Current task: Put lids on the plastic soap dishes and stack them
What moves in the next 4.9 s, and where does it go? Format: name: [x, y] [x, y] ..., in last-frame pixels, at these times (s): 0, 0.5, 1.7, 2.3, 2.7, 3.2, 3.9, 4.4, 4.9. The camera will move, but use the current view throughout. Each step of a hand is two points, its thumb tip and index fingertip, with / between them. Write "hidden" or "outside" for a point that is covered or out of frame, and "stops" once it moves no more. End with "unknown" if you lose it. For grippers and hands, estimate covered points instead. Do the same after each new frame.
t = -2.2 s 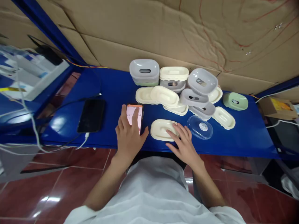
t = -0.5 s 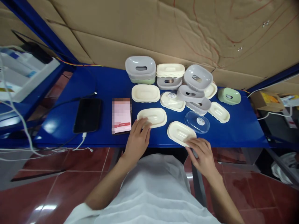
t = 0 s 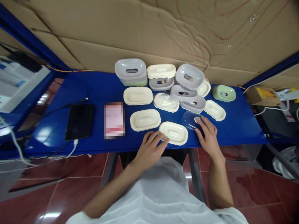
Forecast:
cream soap dish base: [173, 133] [179, 130] hidden hidden hidden hidden hidden hidden hidden
cream soap dish base: [166, 103] [166, 103] [166, 103] [166, 103] [166, 103] [166, 103] [166, 103] [172, 110] [174, 124]
grey slotted soap dish: [189, 77] [188, 80] [168, 132] [167, 131] [168, 132] [103, 91] [104, 86] stops
clear lid with sticker: [193, 121] [196, 121] [199, 121] [168, 131] [169, 131] [102, 86] [102, 83] stops
left hand: [165, 143]/[169, 140] [172, 139]/[174, 137] [162, 143]/[167, 138] [163, 143]/[162, 126] [165, 144]/[164, 127] [111, 99]/[91, 83] [151, 133]/[156, 125] [150, 137]/[157, 132] [149, 133]/[160, 124]
right hand: [196, 130]/[196, 119] [187, 102]/[185, 98] [197, 129]/[200, 118] [170, 144]/[167, 134] [171, 144]/[168, 136] [186, 135]/[188, 123] [175, 121]/[167, 112] [174, 120]/[171, 117] [180, 134]/[174, 126]

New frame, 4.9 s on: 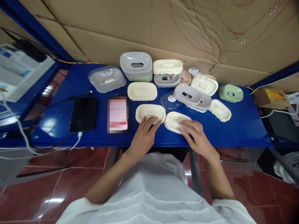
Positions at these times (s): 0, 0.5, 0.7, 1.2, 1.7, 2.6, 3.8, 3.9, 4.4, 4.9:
cream soap dish base: [150, 114] [144, 112] stops
cream soap dish base: [178, 123] [172, 133] [170, 138] hidden hidden hidden hidden hidden hidden hidden
grey slotted soap dish: [187, 95] [183, 111] [176, 128] [168, 135] [162, 133] [167, 130] [171, 129] [170, 128] [168, 126] [143, 106]
clear lid with sticker: [171, 100] [171, 100] [171, 100] [171, 100] [171, 100] [166, 127] [171, 128] [171, 127] [169, 124] [141, 102]
left hand: [152, 130]/[164, 122] [160, 143]/[168, 141] [160, 142]/[166, 137] [160, 146]/[165, 143] [154, 145]/[158, 142] [161, 141]/[161, 125] [165, 141]/[166, 125] [165, 140]/[165, 123] [160, 136]/[156, 120] unknown
right hand: [183, 132]/[178, 124] [189, 125]/[185, 117] [183, 143]/[176, 138] [187, 134]/[179, 127] [180, 109]/[173, 99] [168, 143]/[162, 135] [177, 140]/[176, 130] [176, 139]/[175, 129] [181, 139]/[186, 124] [181, 133]/[180, 122]

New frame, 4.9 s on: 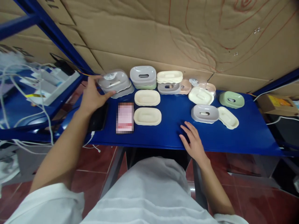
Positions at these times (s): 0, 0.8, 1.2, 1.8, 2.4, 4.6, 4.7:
cream soap dish base: [148, 116] [156, 121] [157, 123] hidden hidden hidden hidden
grey slotted soap dish: [149, 111] [115, 84] stops
grey slotted soap dish: [205, 113] [201, 112] [182, 103] [160, 120] [162, 124] [110, 74] [110, 73]
clear lid with sticker: [145, 106] [113, 79] [113, 79] [113, 79] [113, 79] hidden hidden
clear lid with sticker: [198, 83] [198, 83] [198, 83] [198, 83] [197, 82] [107, 68] [107, 68]
right hand: [181, 136]/[180, 125] [197, 121]/[196, 114] [180, 113]/[179, 107] [161, 132]/[155, 127] [194, 88]/[198, 77] [163, 128]/[160, 115] [158, 121]/[154, 108]

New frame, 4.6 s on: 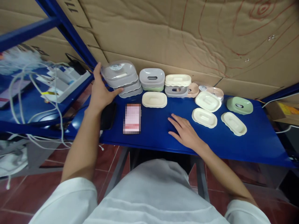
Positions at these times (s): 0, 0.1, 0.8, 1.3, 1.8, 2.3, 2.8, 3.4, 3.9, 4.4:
cream soap dish base: [155, 100] [155, 100] [162, 112] [166, 127] hidden hidden hidden hidden hidden hidden
grey slotted soap dish: [152, 77] [152, 77] [151, 77] [169, 105] [167, 127] [167, 128] [169, 129] [170, 130] [169, 131] [164, 130]
clear lid with sticker: [208, 90] [208, 90] [208, 90] [208, 90] [208, 90] [208, 96] [169, 127] [170, 129] [169, 130] [164, 129]
left hand: [127, 91]/[98, 65] [127, 89]/[100, 65] [158, 120]/[162, 111] [161, 135]/[164, 127] [161, 137]/[164, 131] [161, 138]/[164, 130] [163, 138]/[160, 120] [163, 141]/[163, 122] [164, 141]/[164, 123] [158, 141]/[155, 123]
right hand: [169, 132]/[167, 118] [165, 123]/[162, 111] [161, 91]/[157, 84] [175, 115]/[173, 111] [188, 127]/[183, 121] [202, 103]/[208, 93] [174, 140]/[174, 126] [175, 142]/[173, 128] [176, 142]/[176, 130] [183, 132]/[181, 116]

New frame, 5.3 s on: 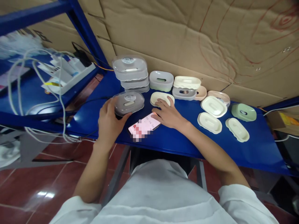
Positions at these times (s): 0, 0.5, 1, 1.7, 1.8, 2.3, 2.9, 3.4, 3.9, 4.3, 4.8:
cream soap dish base: [162, 100] [170, 108] [185, 125] [177, 126] [175, 123] [174, 124] [175, 133] [175, 133] [174, 131] [175, 132] [173, 129]
cream soap dish base: [210, 123] [210, 123] [210, 121] [211, 125] [211, 125] [211, 125] [211, 125] [205, 127] [194, 130] [190, 120] [184, 119]
grey slotted soap dish: [128, 104] [139, 104] [137, 102] stops
clear lid with sticker: [128, 100] [139, 101] [137, 100] stops
clear lid with sticker: hidden [219, 98] [219, 98] [219, 98] [220, 99] [217, 99] [208, 114] [214, 120] stops
left hand: [130, 113]/[117, 97] [136, 113]/[130, 97] [160, 131]/[165, 119] [172, 136]/[175, 133] [171, 134]/[174, 131] [170, 131]/[172, 130] [168, 142]/[170, 140] [168, 141]/[170, 140] [169, 140]/[172, 135] [168, 140]/[171, 139] [165, 137]/[169, 134]
right hand: [152, 115]/[152, 112] [174, 119]/[171, 114] [204, 130]/[206, 119] [227, 113]/[225, 106] [230, 108]/[229, 100] [217, 109]/[224, 98] [210, 129]/[216, 119] [201, 139]/[198, 132] [197, 142]/[195, 137] [192, 129]/[189, 125] [210, 133]/[210, 125]

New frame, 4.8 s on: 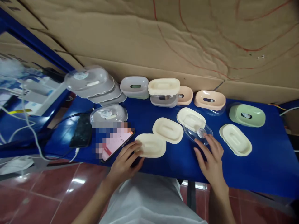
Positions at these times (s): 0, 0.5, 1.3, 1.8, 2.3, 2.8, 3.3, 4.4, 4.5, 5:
cream soap dish base: [150, 146] [148, 148] [156, 156] [157, 152] [159, 144] [159, 144] [159, 144] [159, 144] [159, 144] hidden
cream soap dish base: [168, 130] [168, 130] [162, 135] [158, 126] [158, 122] stops
grey slotted soap dish: [164, 100] [164, 100] [164, 100] [164, 100] [164, 100] [164, 100] [164, 100] [162, 98] [164, 102] [153, 144]
clear lid with sticker: [198, 132] [197, 131] [197, 131] [197, 131] [196, 137] [188, 138] [188, 138] [183, 136] stops
left hand: [141, 156]/[143, 153] [141, 157]/[141, 157] [139, 163]/[144, 162] [142, 161]/[145, 161] [146, 155]/[149, 152] [145, 155]/[148, 150] [145, 154]/[148, 149] [143, 157]/[147, 155] [143, 157]/[147, 154] [141, 156]/[146, 149]
right hand: [195, 149]/[194, 141] [185, 148]/[182, 139] [177, 144]/[170, 133] [168, 139]/[161, 133] [193, 149]/[199, 137] [188, 150]/[193, 137] [187, 150]/[193, 136] [171, 106]/[167, 98] [170, 109]/[169, 101] [161, 159]/[153, 153]

